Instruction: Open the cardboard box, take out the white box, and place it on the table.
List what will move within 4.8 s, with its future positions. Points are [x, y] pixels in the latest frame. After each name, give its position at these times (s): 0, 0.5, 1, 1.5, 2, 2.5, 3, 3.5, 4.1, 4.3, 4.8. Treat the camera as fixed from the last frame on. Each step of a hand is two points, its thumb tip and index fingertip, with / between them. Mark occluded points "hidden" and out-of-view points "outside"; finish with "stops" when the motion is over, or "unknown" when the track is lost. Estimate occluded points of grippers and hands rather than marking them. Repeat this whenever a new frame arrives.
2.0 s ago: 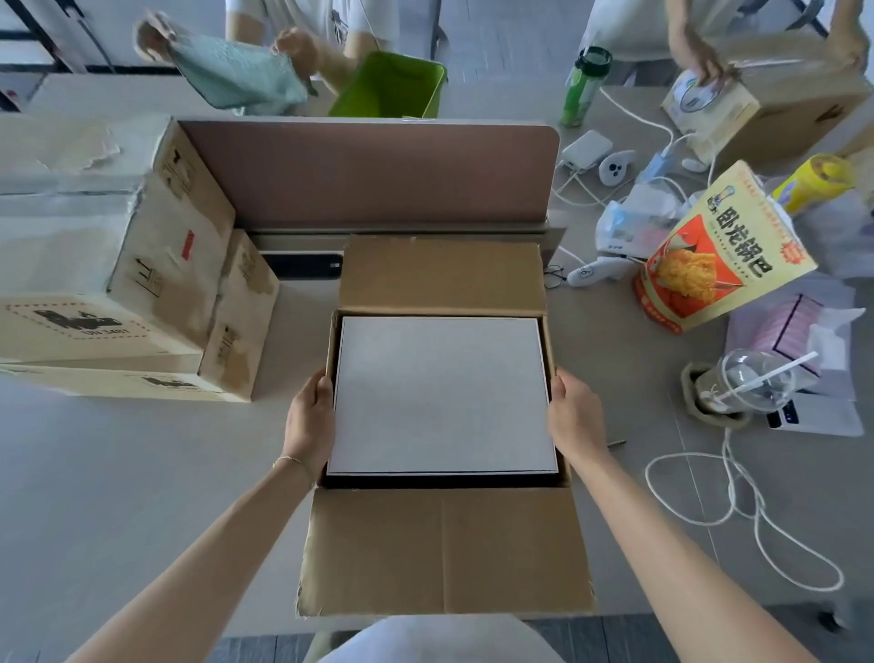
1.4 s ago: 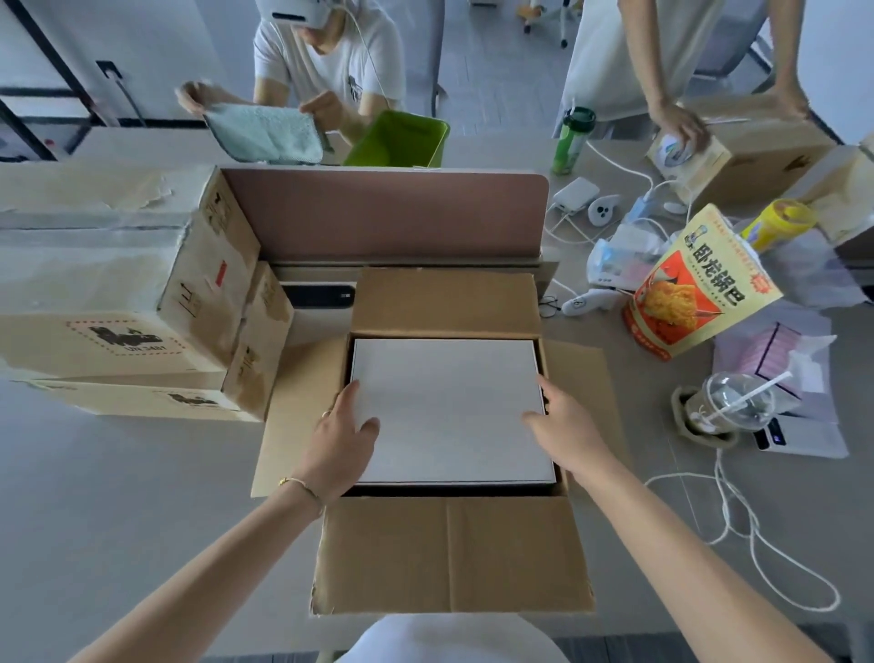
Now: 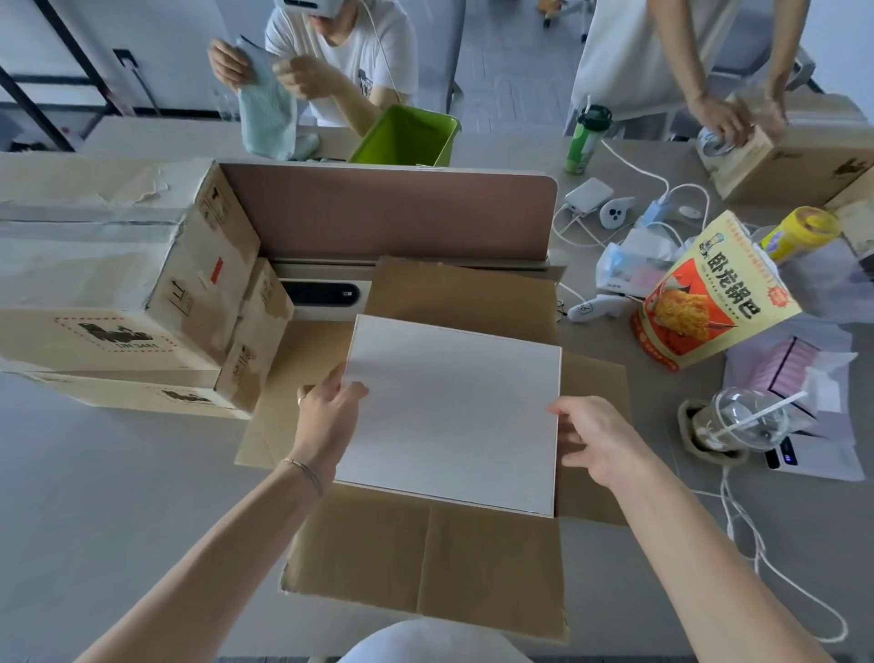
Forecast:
white box: [451, 414] [460, 378] [452, 371] [286, 418] outside outside outside outside [5, 362] [5, 359] outside
left hand: [365, 385]/[367, 358] [339, 362]/[365, 354] [319, 345]/[339, 303] [41, 443]/[76, 377] outside outside outside outside outside outside outside
right hand: [550, 412]/[539, 411] [579, 363]/[565, 334] [590, 327]/[561, 314] [411, 366]/[379, 341] [140, 491]/[127, 449] outside outside outside outside/[32, 317] outside/[24, 316] outside

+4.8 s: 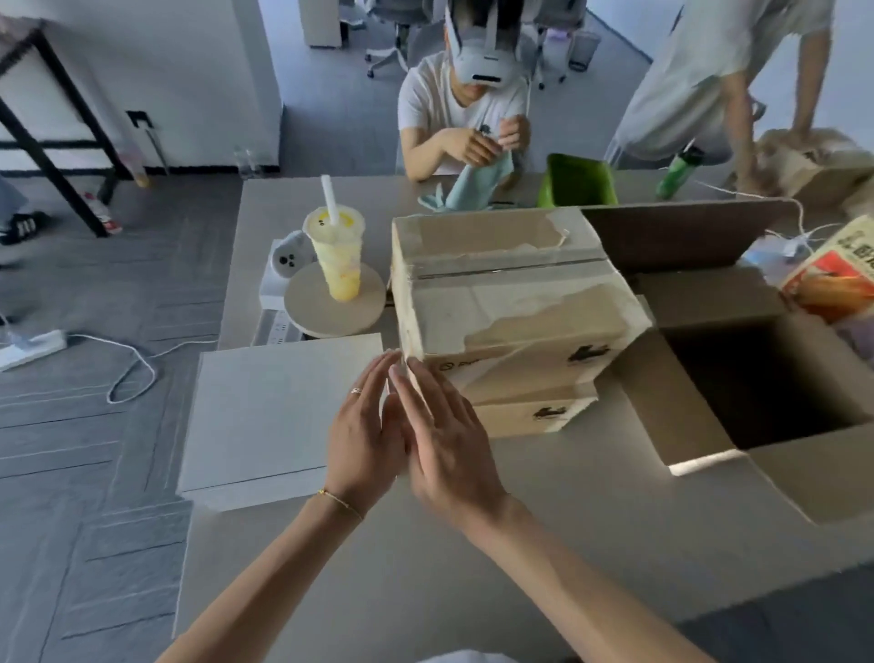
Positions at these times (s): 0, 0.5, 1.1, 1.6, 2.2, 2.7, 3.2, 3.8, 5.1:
brown cardboard box with loose flaps: [751, 385] [751, 385] [751, 385] [751, 385] [756, 392] [705, 402] [700, 402] [705, 378] [691, 399]
left hand: [392, 395]/[398, 352] [657, 412]/[659, 360] [704, 408]/[707, 367] [664, 397]/[650, 363] [747, 330]/[728, 319] [703, 398]/[694, 362] [696, 394]/[694, 363] [696, 371]/[715, 381] [716, 375]/[691, 372]
right hand: [409, 416]/[402, 368] [658, 402]/[655, 358] [771, 393]/[775, 353] [802, 386]/[801, 348] [836, 364]/[824, 334] outside outside/[858, 399] outside/[858, 370] [809, 358]/[791, 358]

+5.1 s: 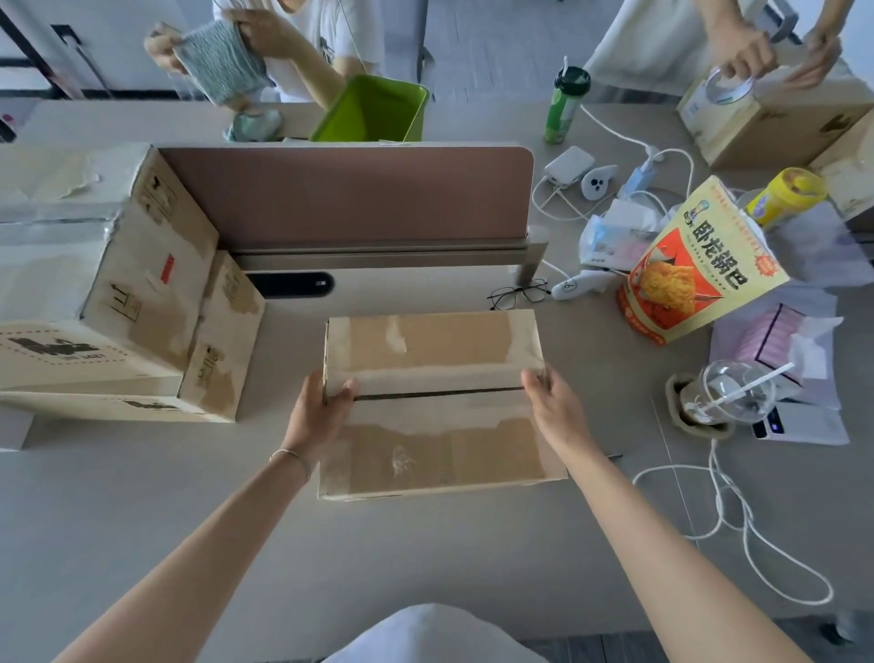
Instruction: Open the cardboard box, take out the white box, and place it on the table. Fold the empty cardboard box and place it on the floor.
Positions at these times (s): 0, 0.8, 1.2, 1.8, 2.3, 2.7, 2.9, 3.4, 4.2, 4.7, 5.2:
brown cardboard box with loose flaps: [437, 401] [438, 403] [415, 413] [242, 552] outside outside outside outside outside outside outside
left hand: [357, 382]/[346, 374] [341, 378]/[341, 390] [292, 408]/[301, 435] outside outside outside outside outside outside outside outside
right hand: [525, 372]/[525, 367] [533, 370]/[531, 382] [508, 371]/[516, 392] [307, 438]/[324, 446] [23, 570]/[73, 574] outside outside outside outside outside [9, 398]/[34, 376]

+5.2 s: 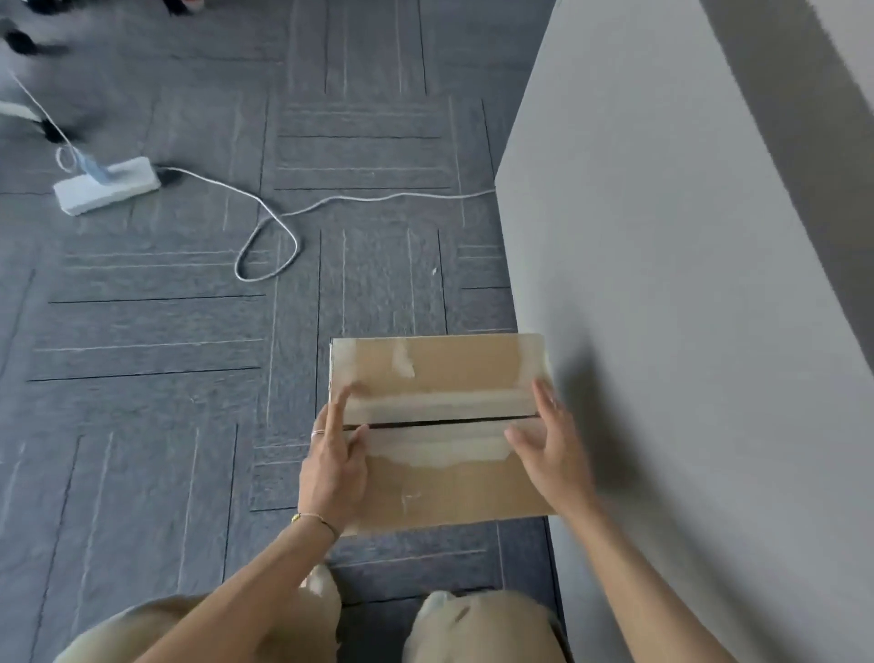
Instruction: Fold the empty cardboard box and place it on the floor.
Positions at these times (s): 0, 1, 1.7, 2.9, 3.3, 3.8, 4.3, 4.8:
brown cardboard box with loose flaps: [440, 431] [453, 414] [453, 414] [453, 414] hidden hidden hidden hidden
left hand: [360, 427]/[354, 383] [436, 354]/[417, 320] unknown
right hand: [511, 425]/[535, 379] [535, 379]/[558, 345] unknown

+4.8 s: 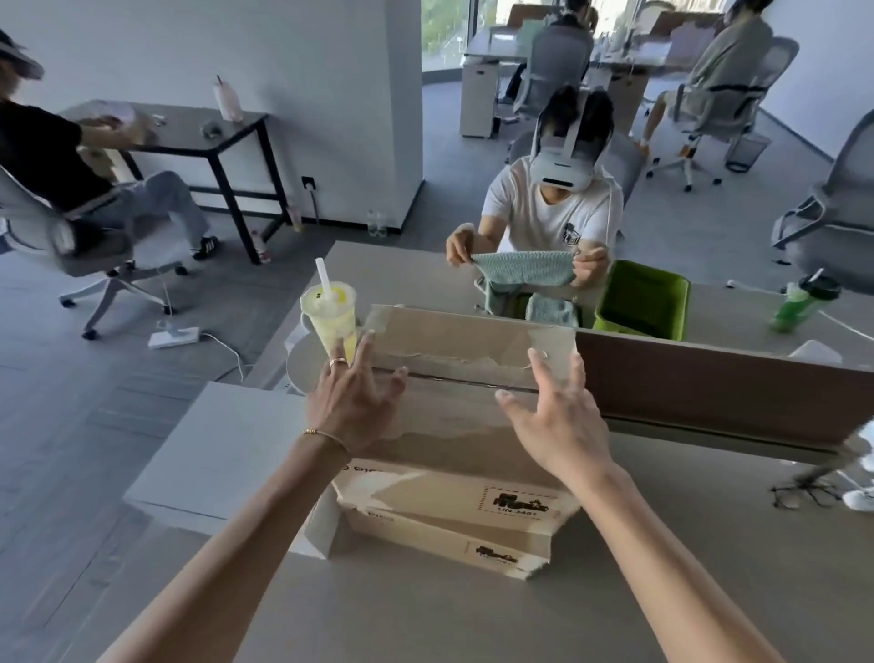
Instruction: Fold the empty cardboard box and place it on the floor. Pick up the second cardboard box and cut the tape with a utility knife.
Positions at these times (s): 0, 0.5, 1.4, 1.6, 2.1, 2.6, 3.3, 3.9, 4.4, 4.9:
taped cardboard box with red sticker: [457, 410] [470, 415] [773, 598] [771, 630] [771, 637] [771, 637] [743, 635] [747, 638] [735, 635] [752, 641]
left hand: [401, 369]/[374, 332] [417, 369]/[390, 328] [719, 565]/[675, 496] [726, 611]/[688, 548] [711, 626]/[691, 552] outside outside/[842, 556] outside/[844, 561] outside/[839, 557] outside/[859, 565]
right hand: [499, 388]/[534, 346] [512, 398]/[561, 355] [864, 612]/outside [849, 642]/[873, 578] outside outside outside outside outside outside

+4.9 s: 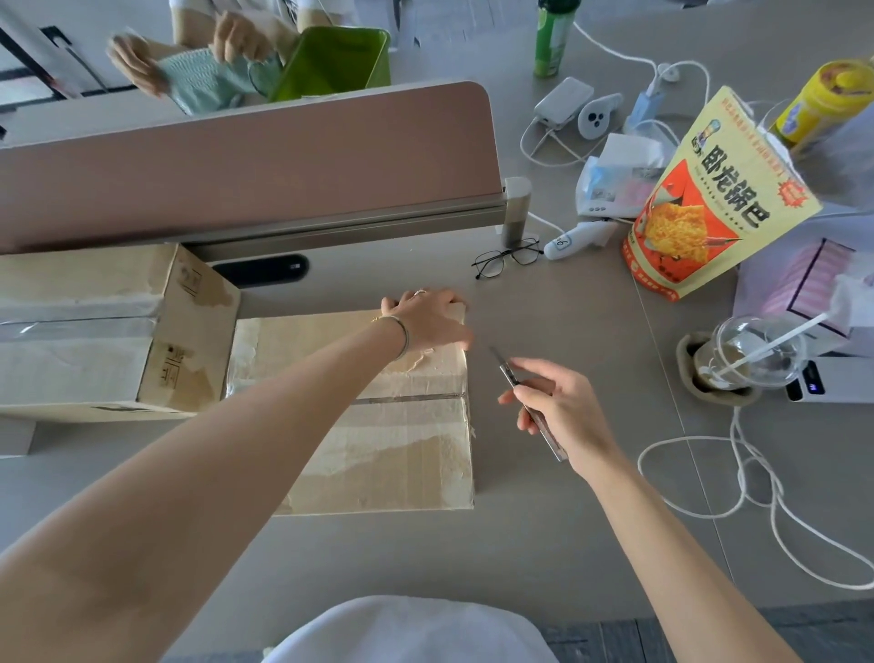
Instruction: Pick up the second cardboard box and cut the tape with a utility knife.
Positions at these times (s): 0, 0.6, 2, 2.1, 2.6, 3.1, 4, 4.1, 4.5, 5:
slim metal utility knife: [530, 406] [505, 383] [503, 369] [504, 372] [520, 379] [521, 383] [520, 386] [522, 383] [521, 382] [516, 399]
left hand: [473, 339]/[472, 313] [468, 332]/[480, 305] [479, 349]/[465, 336] [477, 344]/[467, 330] [472, 333]/[472, 315] [467, 332]/[473, 303] [475, 362]/[461, 307] [473, 362]/[467, 305] [470, 356]/[477, 298] [465, 353]/[483, 304]
right hand: [521, 391]/[511, 363] [505, 388]/[483, 374] [498, 370]/[483, 366] [499, 372]/[487, 376] [504, 378]/[496, 392] [506, 378]/[493, 387] [508, 381]/[496, 392] [507, 380]/[489, 383] [510, 379]/[487, 388] [503, 400]/[498, 417]

